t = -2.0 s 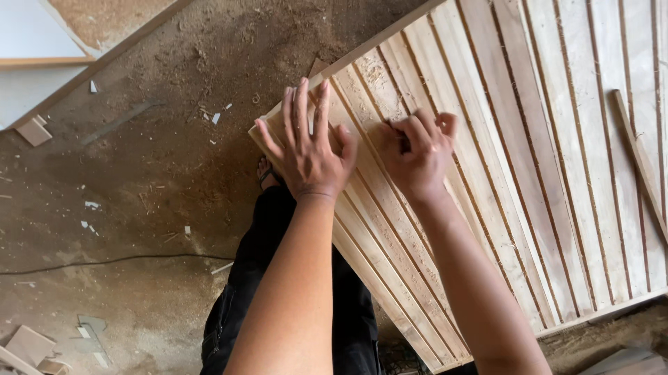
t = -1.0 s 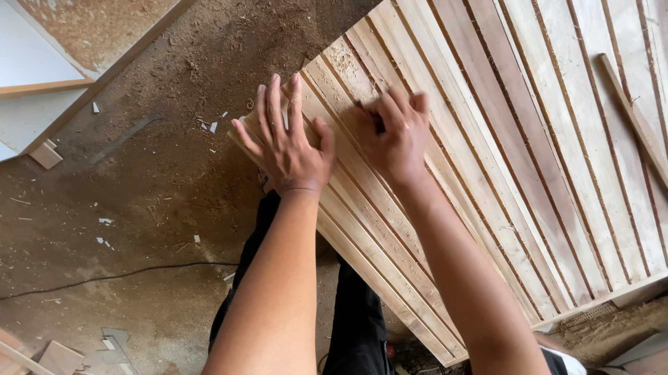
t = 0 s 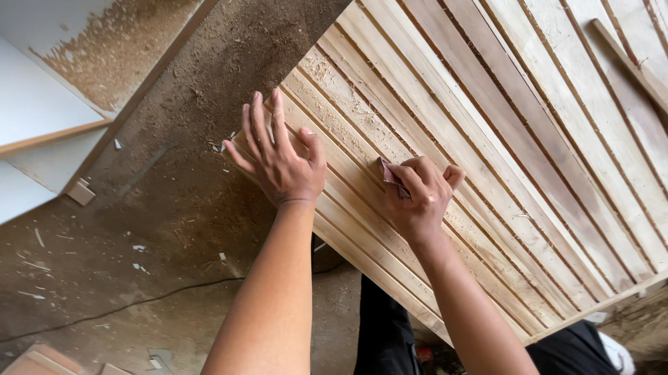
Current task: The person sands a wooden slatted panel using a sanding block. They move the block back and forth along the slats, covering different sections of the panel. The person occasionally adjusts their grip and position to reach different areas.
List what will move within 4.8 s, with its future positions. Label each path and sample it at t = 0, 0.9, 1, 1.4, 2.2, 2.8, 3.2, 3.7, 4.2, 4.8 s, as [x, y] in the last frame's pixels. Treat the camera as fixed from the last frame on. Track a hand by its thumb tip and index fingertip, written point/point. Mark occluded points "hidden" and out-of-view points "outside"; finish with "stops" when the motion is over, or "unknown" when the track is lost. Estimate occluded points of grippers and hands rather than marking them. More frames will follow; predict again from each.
folded reddish-brown sandpaper: [392, 176] [365, 150] [386, 171] [359, 143] [404, 190] [423, 211] [417, 203] [444, 227] [461, 249] [449, 244]
left hand: [303, 133]/[276, 92] [301, 133]/[275, 93] [301, 133]/[274, 92] [300, 134]/[274, 93] [298, 132]/[272, 92] [300, 131]/[272, 94] [300, 128]/[271, 94] [404, 207]/[389, 175] [410, 212]/[406, 176] [411, 213]/[405, 178]
right hand: [386, 169]/[388, 171] [367, 148]/[365, 155] [388, 171]/[386, 174] [360, 139]/[359, 147] [407, 184]/[400, 186] [421, 197]/[422, 214] [421, 191]/[420, 209] [448, 231]/[448, 228] [470, 254]/[464, 251] [453, 246]/[452, 246]

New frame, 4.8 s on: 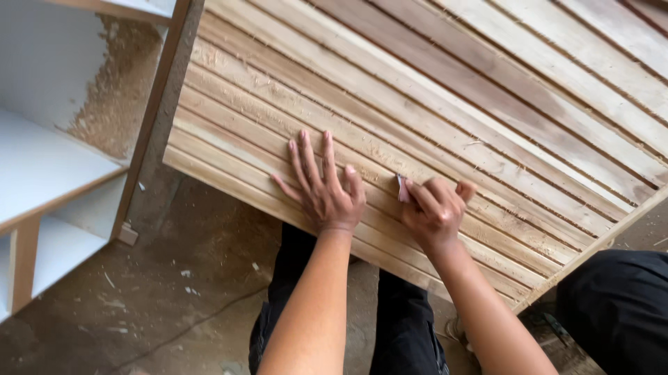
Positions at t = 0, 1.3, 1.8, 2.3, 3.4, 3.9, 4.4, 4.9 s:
folded reddish-brown sandpaper: [404, 190] [369, 169] [357, 158] [376, 172] [292, 124] [387, 175] [404, 191] [475, 225]
left hand: [347, 166]/[328, 132] [309, 157]/[294, 120] [308, 157]/[293, 121] [306, 157]/[291, 120] stops
right hand: [409, 191]/[405, 190] [382, 174]/[369, 172] [365, 162]/[357, 160] [382, 168]/[374, 171] [301, 123]/[302, 130] [394, 174]/[390, 181] [416, 196]/[405, 191] [473, 217]/[471, 221]

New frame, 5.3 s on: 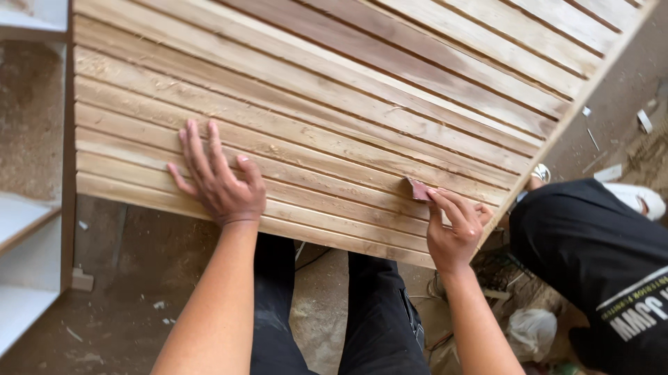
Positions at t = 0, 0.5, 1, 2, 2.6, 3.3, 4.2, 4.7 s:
folded reddish-brown sandpaper: [420, 191] [424, 193] [406, 210] [408, 214] [408, 214] [408, 214] [405, 213] [392, 210]
right hand: [430, 197]/[427, 194] [425, 190]/[421, 192] [385, 221]/[413, 207] [381, 174]/[391, 179] [287, 127]/[306, 134] [290, 134]/[313, 145] [389, 215]/[411, 206] [376, 211]/[403, 190]

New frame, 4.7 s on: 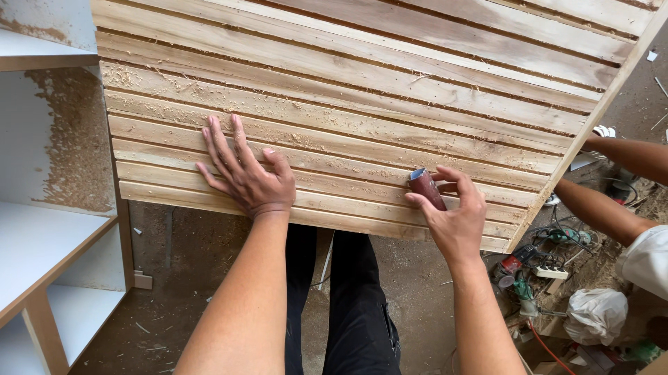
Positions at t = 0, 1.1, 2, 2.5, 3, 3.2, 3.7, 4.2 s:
folded reddish-brown sandpaper: [426, 191] [435, 191] [324, 151] [315, 141] [319, 162] [323, 160] [320, 163] [316, 158]
left hand: [267, 153]/[234, 116] [266, 153]/[233, 118] [291, 155]/[252, 115] [304, 152]/[254, 112] [304, 151]/[253, 114] [305, 153]/[254, 113] [302, 152]/[255, 114] [297, 152]/[254, 113]
right hand: [409, 193]/[437, 168] [437, 196]/[439, 180] [343, 148]/[328, 132] [331, 150]/[323, 133] [339, 163]/[323, 156] [344, 164]/[332, 150] [333, 181]/[324, 153] [329, 174]/[322, 150]

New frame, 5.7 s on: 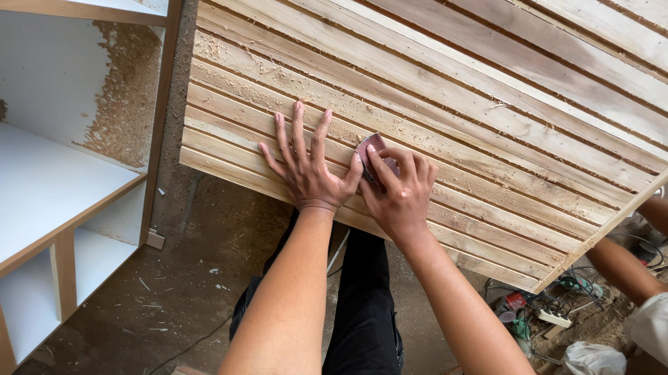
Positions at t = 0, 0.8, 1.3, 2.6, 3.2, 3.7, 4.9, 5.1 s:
folded reddish-brown sandpaper: [374, 158] [396, 149] [386, 153] [401, 146] [372, 134] [450, 171] [439, 170] [455, 175]
right hand: [361, 175]/[368, 149] [409, 156]/[402, 145] [387, 159]/[390, 146] [408, 148]/[398, 144] [378, 126]/[372, 133] [448, 160]/[450, 167] [444, 160]/[440, 169] [460, 169]/[458, 174]

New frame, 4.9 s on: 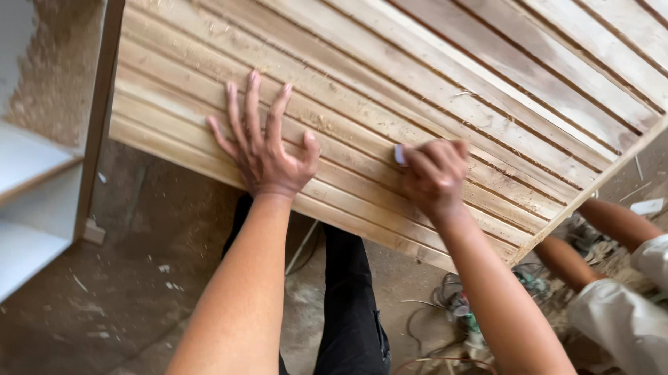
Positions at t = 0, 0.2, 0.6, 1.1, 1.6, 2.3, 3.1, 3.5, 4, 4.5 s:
folded reddish-brown sandpaper: [402, 155] [418, 162] [386, 140] [364, 127] [373, 140] [403, 152] [432, 170] [384, 141] [345, 119] [397, 148]
left hand: [308, 129]/[287, 84] [307, 130]/[284, 85] [307, 130]/[284, 84] [308, 129]/[284, 84] [305, 138]/[283, 85] [288, 124]/[262, 78] [295, 125]/[267, 78] stops
right hand: [407, 145]/[403, 154] [423, 155]/[421, 160] [394, 128]/[389, 144] [357, 120]/[368, 132] [381, 142]/[378, 147] [413, 152]/[404, 154] [439, 165]/[435, 173] [394, 141]/[385, 143] [349, 114]/[346, 123] [405, 147]/[400, 154]

